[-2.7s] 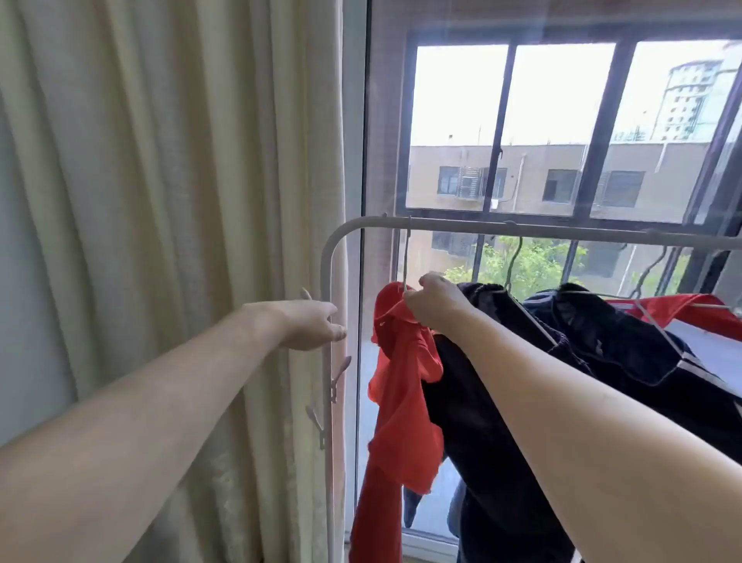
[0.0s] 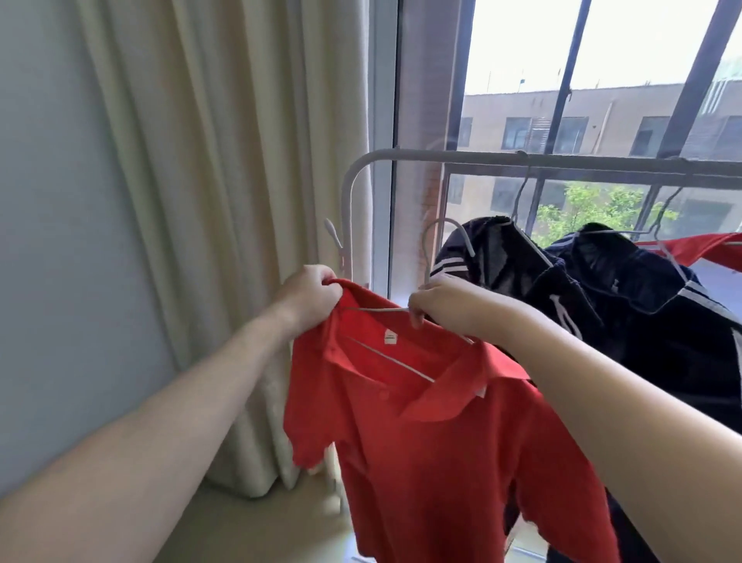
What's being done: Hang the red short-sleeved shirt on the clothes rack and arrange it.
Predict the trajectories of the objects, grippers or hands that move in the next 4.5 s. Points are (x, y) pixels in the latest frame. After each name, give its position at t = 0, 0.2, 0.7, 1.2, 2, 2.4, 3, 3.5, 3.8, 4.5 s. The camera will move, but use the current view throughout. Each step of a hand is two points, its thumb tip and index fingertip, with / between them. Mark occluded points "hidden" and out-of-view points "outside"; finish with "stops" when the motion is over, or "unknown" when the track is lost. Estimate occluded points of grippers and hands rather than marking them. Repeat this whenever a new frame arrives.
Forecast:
red short-sleeved polo shirt: (429, 447) (365, 439) (252, 425) (246, 402) (265, 387) (258, 408) (237, 412) (254, 391) (239, 394) (256, 387)
white wire shirt hanger: (423, 304) (396, 299) (298, 263) (286, 232) (299, 209) (299, 246) (280, 239) (277, 212) (281, 219) (264, 217)
left hand: (339, 289)/(340, 301) (313, 304)/(319, 306) (215, 271)/(203, 276) (192, 243)/(191, 247) (240, 256)/(238, 273) (245, 265)/(252, 276) (223, 280)/(226, 283) (204, 246)/(197, 261) (214, 256)/(204, 273) (226, 256)/(220, 266)
right hand: (412, 304)/(417, 319) (385, 292)/(377, 300) (366, 318)/(392, 329) (320, 264)/(332, 277) (291, 225)/(294, 237) (290, 163)/(274, 187) (261, 151)/(236, 165) (346, 250)/(350, 262) (338, 257)/(340, 256) (336, 241)/(341, 251)

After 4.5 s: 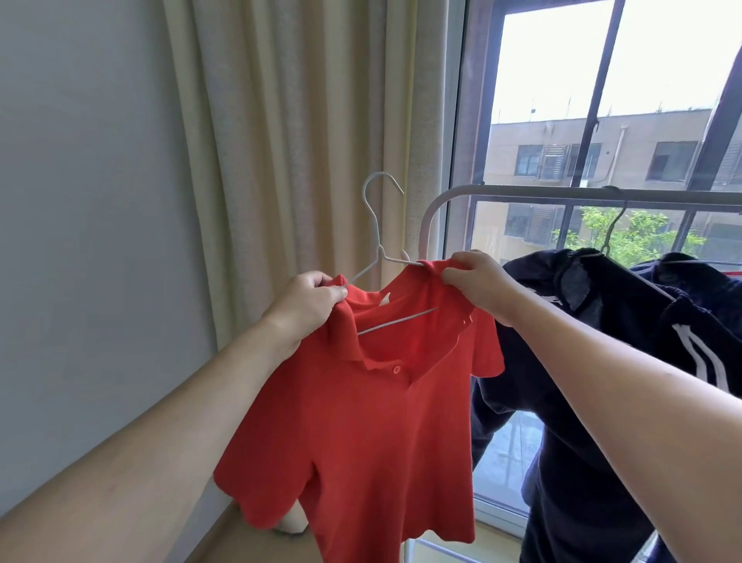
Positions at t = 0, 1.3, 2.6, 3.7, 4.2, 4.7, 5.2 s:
red short-sleeved polo shirt: (377, 418) (392, 399) (460, 332) (474, 355) (468, 357) (459, 366) (466, 367)
white wire shirt hanger: (380, 252) (427, 256) (468, 209) (476, 237) (476, 239) (484, 240) (486, 239)
left hand: (346, 289)/(342, 299) (410, 286)/(419, 288) (469, 228)/(461, 230) (480, 259)/(471, 259) (471, 301)/(448, 290) (422, 335)/(433, 331) (414, 324)/(423, 320)
right hand: (444, 274)/(452, 284) (459, 274)/(453, 277) (485, 235)/(482, 234) (493, 250)/(480, 246) (493, 280)/(498, 276) (479, 295)/(485, 299) (461, 249)/(451, 260)

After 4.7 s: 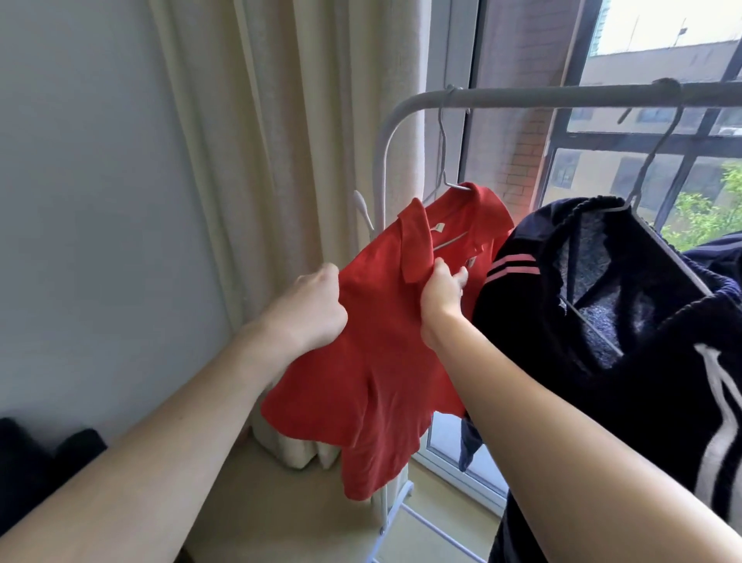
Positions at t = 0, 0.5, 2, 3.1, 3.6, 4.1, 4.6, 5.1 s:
red short-sleeved polo shirt: (383, 348) (373, 351) (387, 327) (381, 327) (389, 320) (386, 321) (387, 322) (388, 327)
left hand: (320, 301)/(330, 298) (306, 287)/(325, 282) (372, 270)/(366, 278) (360, 285)/(338, 302) (385, 273)/(358, 279) (384, 255)/(367, 263) (382, 255)/(366, 273) (388, 255)/(366, 274)
right hand: (441, 258)/(461, 265) (411, 190)/(395, 206) (428, 196)/(418, 212) (434, 197)/(425, 212) (423, 205)/(416, 214) (422, 198)/(411, 213) (428, 194)/(412, 217) (437, 195)/(425, 217)

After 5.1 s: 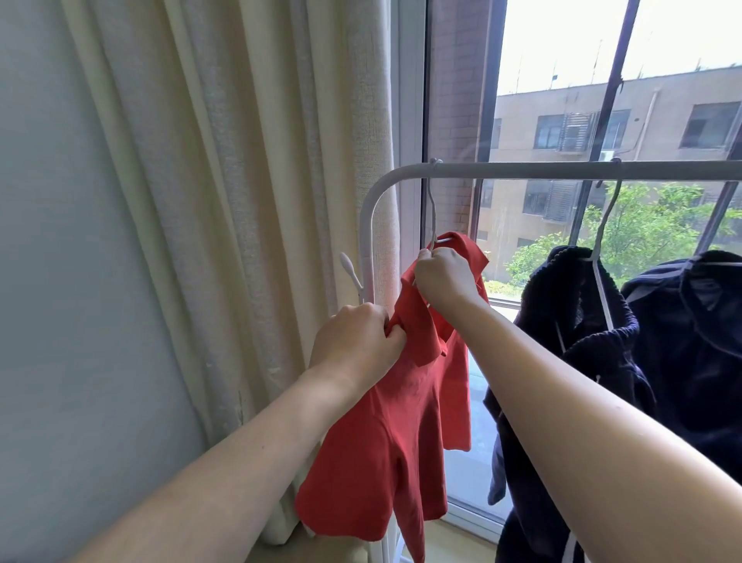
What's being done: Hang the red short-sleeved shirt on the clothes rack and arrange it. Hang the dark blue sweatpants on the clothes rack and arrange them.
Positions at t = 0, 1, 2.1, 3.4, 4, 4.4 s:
red short-sleeved polo shirt: (406, 395) (399, 403) (396, 425) (501, 417) stops
dark blue sweatpants: (586, 366) (586, 366) (586, 366) outside outside outside
left hand: (397, 321)/(379, 345) (401, 322)/(384, 337) (419, 281)/(396, 288) (627, 316)/(627, 323) (643, 311)/(608, 340) (639, 330)/(596, 350)
right hand: (429, 254)/(417, 275) (430, 247)/(422, 262) (480, 245)/(472, 253) (671, 251)/(689, 245) (603, 236)/(591, 248) (598, 251)/(580, 245)

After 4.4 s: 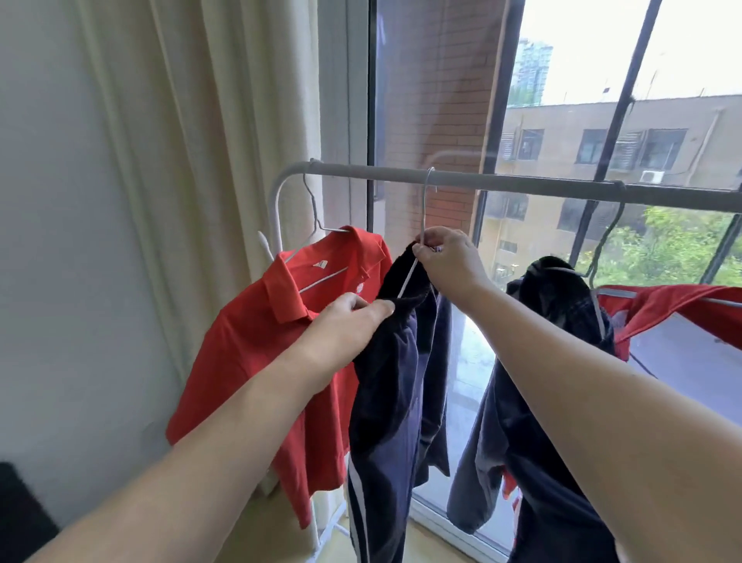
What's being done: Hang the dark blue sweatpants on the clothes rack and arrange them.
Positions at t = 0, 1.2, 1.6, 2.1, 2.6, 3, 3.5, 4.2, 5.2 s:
dark blue sweatpants: (394, 406) (374, 413) outside outside outside outside outside outside outside
white wire pants hanger: (421, 244) (396, 181) (364, 265) (346, 338) (308, 330) (295, 314) (269, 330) (267, 347) (316, 341)
left hand: (395, 298)/(382, 316) (351, 289)/(354, 286) (217, 512)/(266, 457) (206, 436)/(188, 461) (222, 369)/(223, 397) (236, 337)/(195, 399) (210, 344)/(179, 387) (239, 350)/(197, 428) (178, 373)/(197, 380)
right hand: (417, 243)/(413, 237) (394, 177)/(391, 200) (353, 249)/(358, 277) (300, 329)/(325, 353) (379, 370)/(370, 404) (420, 349)/(406, 353) (440, 451)/(420, 450) (365, 415)/(360, 428) (292, 358)/(297, 391)

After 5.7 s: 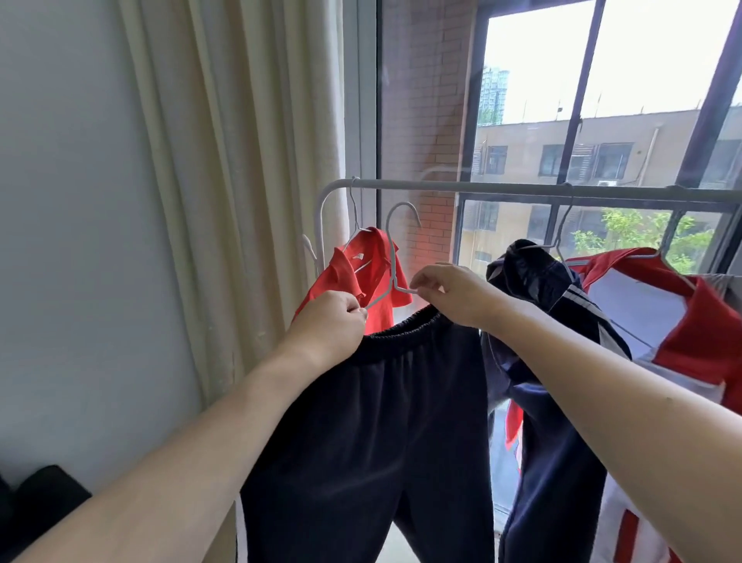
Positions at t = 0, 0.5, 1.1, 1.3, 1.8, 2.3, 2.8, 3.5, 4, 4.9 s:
dark blue sweatpants: (383, 441) (419, 377) (424, 335) (426, 329) (426, 332) (427, 336) (426, 338) (429, 331) (429, 333) (423, 332)
white wire pants hanger: (393, 286) (424, 249) (424, 218) (426, 213) (425, 223) (423, 230) stops
left hand: (362, 305)/(353, 329) (403, 276)/(407, 288) (413, 237)/(414, 246) (412, 233)/(414, 244) (411, 239)/(414, 252) (411, 248)/(416, 258) (411, 252)/(414, 264) (411, 253)/(415, 263) (413, 255)/(412, 263) (410, 255)/(408, 265)
right hand: (418, 285)/(410, 288) (435, 249)/(422, 251) (441, 222)/(424, 220) (446, 219)/(424, 217) (445, 230)/(426, 233) (442, 238)/(419, 238) (447, 241)/(419, 235) stops

